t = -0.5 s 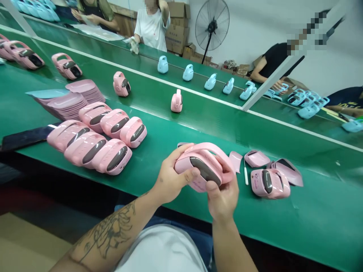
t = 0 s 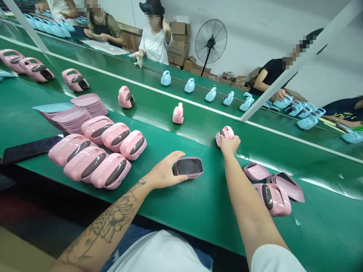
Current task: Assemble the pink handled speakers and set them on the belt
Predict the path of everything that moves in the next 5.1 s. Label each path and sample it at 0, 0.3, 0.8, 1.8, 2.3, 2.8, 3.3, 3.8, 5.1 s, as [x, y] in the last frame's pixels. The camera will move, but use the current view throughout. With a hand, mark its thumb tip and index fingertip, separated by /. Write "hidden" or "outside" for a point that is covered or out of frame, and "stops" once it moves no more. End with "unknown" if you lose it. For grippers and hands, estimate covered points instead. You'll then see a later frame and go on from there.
pink handled speaker: [225, 136] [224, 137] [242, 159] stops
pink handled speaker: [178, 114] [178, 114] [178, 114] [187, 115] [183, 129] [177, 153] [177, 196] [180, 207] [183, 200]
pink speaker cover with black lining: [189, 166] [191, 163] [193, 166] [238, 153] [240, 150] [262, 162] [228, 206] [195, 212] [190, 204]
left hand: [186, 177]/[185, 154] [185, 173]/[187, 156] [186, 166]/[189, 153] [196, 119]/[187, 109] unknown
right hand: [227, 130]/[232, 131] [220, 145]/[223, 140] [203, 160]/[199, 157] [252, 150]/[230, 142] [254, 149]/[228, 139] [282, 164]/[245, 141] [241, 227]/[219, 177] [183, 249]/[197, 189] [179, 237]/[196, 185]

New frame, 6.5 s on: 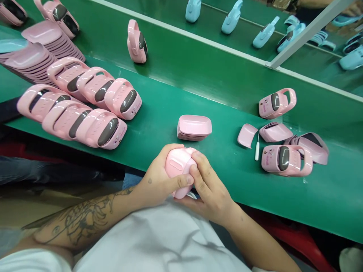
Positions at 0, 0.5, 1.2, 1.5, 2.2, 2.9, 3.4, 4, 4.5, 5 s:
pink handled speaker: [180, 170] [179, 165] [189, 158] [187, 163] [186, 155] [187, 156] [219, 130] [252, 89] [239, 91] [234, 94]
pink speaker cover with black lining: [188, 178] [186, 172] [185, 170] [177, 175] [181, 174] [184, 171] [210, 136] [236, 101] [231, 95] hidden
left hand: [196, 179]/[184, 149] [193, 160]/[184, 147] [187, 174]/[180, 139] [188, 174]/[181, 141] [171, 159]/[179, 144] [165, 136]/[182, 136] unknown
right hand: [177, 194]/[192, 166] [173, 197]/[190, 153] [202, 168]/[198, 146] [195, 179]/[188, 154] [193, 182]/[196, 146] [210, 167]/[199, 142] [306, 157]/[236, 105] [239, 97]/[265, 87] [238, 90]/[258, 83] [205, 124]/[205, 124]

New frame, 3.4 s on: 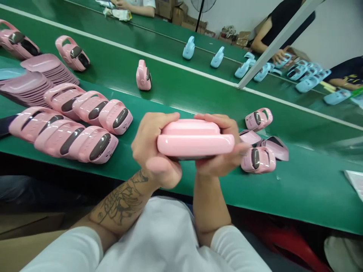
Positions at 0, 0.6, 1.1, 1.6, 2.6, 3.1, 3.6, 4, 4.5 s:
pink handled speaker: [195, 140] [221, 108] [216, 109] [213, 112] stops
pink handled speaker: [143, 76] [143, 76] [143, 76] [143, 76] [143, 76] [143, 76] [143, 76] [143, 76] [160, 81]
pink speaker cover with black lining: [192, 146] [210, 118] [210, 112] hidden hidden hidden hidden hidden hidden
plain pink speaker cover: [181, 137] [181, 137] [181, 137] [180, 137] [146, 111] [6, 135] [18, 142] stops
pink speaker cover with black lining: hidden hidden hidden hidden [179, 145] [170, 144] [160, 143] [177, 133] [212, 125]
stack of pink speaker covers: [181, 140] [181, 140] [179, 141] [178, 141] [180, 148] [172, 147] [164, 145] [177, 138] [179, 140]
left hand: [159, 154]/[184, 122] [170, 125]/[169, 104] [171, 143]/[177, 129] [172, 142]/[175, 127] [176, 156]/[178, 137] unknown
right hand: [240, 151]/[202, 122] [211, 115]/[229, 108] [215, 109]/[229, 103] [190, 136]/[190, 137] [146, 97]/[148, 99] outside outside [205, 122]/[194, 129] [227, 122]/[205, 116]

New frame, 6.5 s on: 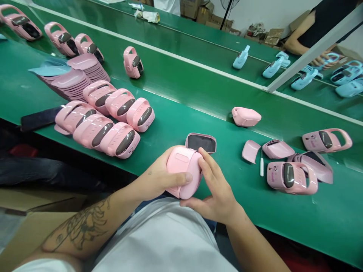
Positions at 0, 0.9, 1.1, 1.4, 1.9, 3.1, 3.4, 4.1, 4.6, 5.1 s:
pink handled speaker: [183, 172] [187, 174] [187, 174] [187, 173] [187, 182] [194, 164] [195, 167] [190, 175] [192, 184] [192, 187]
pink speaker cover with black lining: [193, 178] [199, 182] [198, 182] [196, 181] [198, 189] [196, 177] [192, 182] [181, 183] [182, 189] [182, 192]
left hand: [194, 176]/[191, 152] [203, 182]/[195, 153] [203, 181]/[195, 154] [202, 179]/[197, 157] [203, 187]/[195, 161] [194, 184]/[187, 143] [196, 178]/[191, 147] [195, 188]/[195, 162] [196, 195]/[199, 172] [196, 200]/[201, 178]
right hand: [182, 202]/[201, 158] [188, 205]/[208, 167] [188, 203]/[206, 168] [187, 208]/[206, 164] [186, 217]/[205, 171] [219, 167]/[205, 154] [208, 184]/[201, 157] [196, 191]/[204, 165] [189, 198]/[205, 189] [188, 199]/[205, 198]

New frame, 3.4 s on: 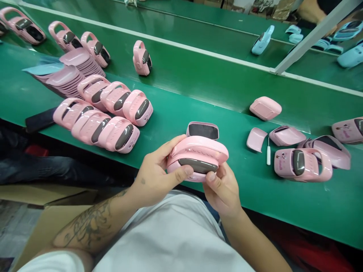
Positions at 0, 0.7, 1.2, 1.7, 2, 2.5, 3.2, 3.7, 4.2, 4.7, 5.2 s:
pink handled speaker: [196, 159] [191, 168] [193, 175] [193, 179] [195, 173] [201, 177] [203, 178] [203, 179] [207, 187] [205, 179] [203, 177]
pink speaker cover with black lining: [190, 173] [180, 175] [183, 181] [182, 184] [186, 179] [192, 184] [194, 185] [197, 189] hidden hidden hidden
left hand: [193, 168]/[188, 137] [195, 179]/[194, 153] [197, 186]/[200, 163] [197, 191]/[201, 169] [197, 192]/[197, 160] [202, 196]/[194, 154] [202, 195]/[197, 157] [194, 186]/[197, 160] [205, 215]/[212, 169] [208, 204]/[209, 165] [196, 172]/[203, 160]
right hand: [207, 175]/[200, 148] [196, 183]/[203, 155] [190, 189]/[206, 180] [189, 190]/[207, 189] [193, 188]/[210, 181] [197, 192]/[215, 188] [197, 191]/[220, 194] [198, 191]/[220, 193] [201, 201]/[205, 170] [205, 191]/[207, 166] [200, 191]/[207, 165]

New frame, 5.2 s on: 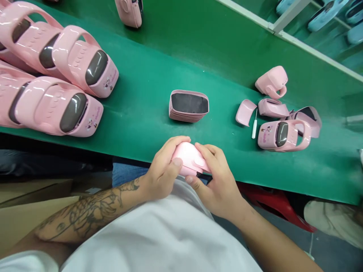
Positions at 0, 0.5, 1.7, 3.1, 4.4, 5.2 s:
pink handled speaker: [190, 160] [183, 159] [183, 165] [179, 150] [183, 156] [209, 148]
pink speaker cover with black lining: hidden hidden hidden [179, 164] [189, 167] hidden
left hand: [181, 157]/[189, 140] [157, 136]/[184, 138] [167, 166]/[193, 144] [160, 144]/[148, 113] [186, 173]/[182, 140] [196, 168]/[202, 132]
right hand: [186, 175]/[194, 145] [173, 169]/[185, 141] [170, 175]/[181, 146] [174, 172]/[190, 135] [203, 160]/[187, 136] [251, 136]/[218, 134]

